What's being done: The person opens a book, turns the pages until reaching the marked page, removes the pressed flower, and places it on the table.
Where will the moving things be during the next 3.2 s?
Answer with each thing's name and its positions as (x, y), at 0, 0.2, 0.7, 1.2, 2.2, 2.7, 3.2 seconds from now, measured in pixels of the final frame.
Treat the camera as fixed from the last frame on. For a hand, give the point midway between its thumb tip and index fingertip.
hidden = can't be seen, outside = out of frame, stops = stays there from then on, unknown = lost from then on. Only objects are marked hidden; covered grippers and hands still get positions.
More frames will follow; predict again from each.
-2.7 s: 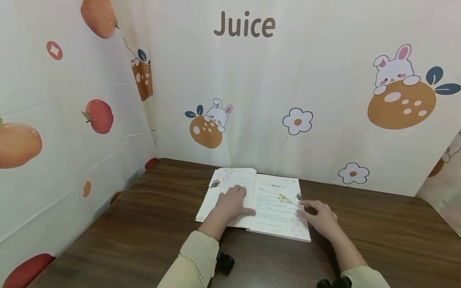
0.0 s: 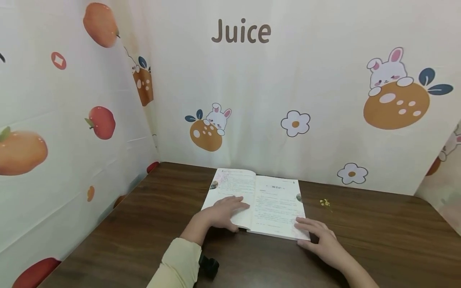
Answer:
illustrated paperback book: (254, 203) (254, 203) (254, 201) (256, 200) (272, 201) (276, 202) (275, 204)
left hand: (243, 219) (222, 213) (208, 201) (217, 197) (259, 203) (268, 223) (270, 227)
right hand: (296, 235) (297, 234) (297, 234) (297, 235) (295, 233) (311, 213) (297, 224)

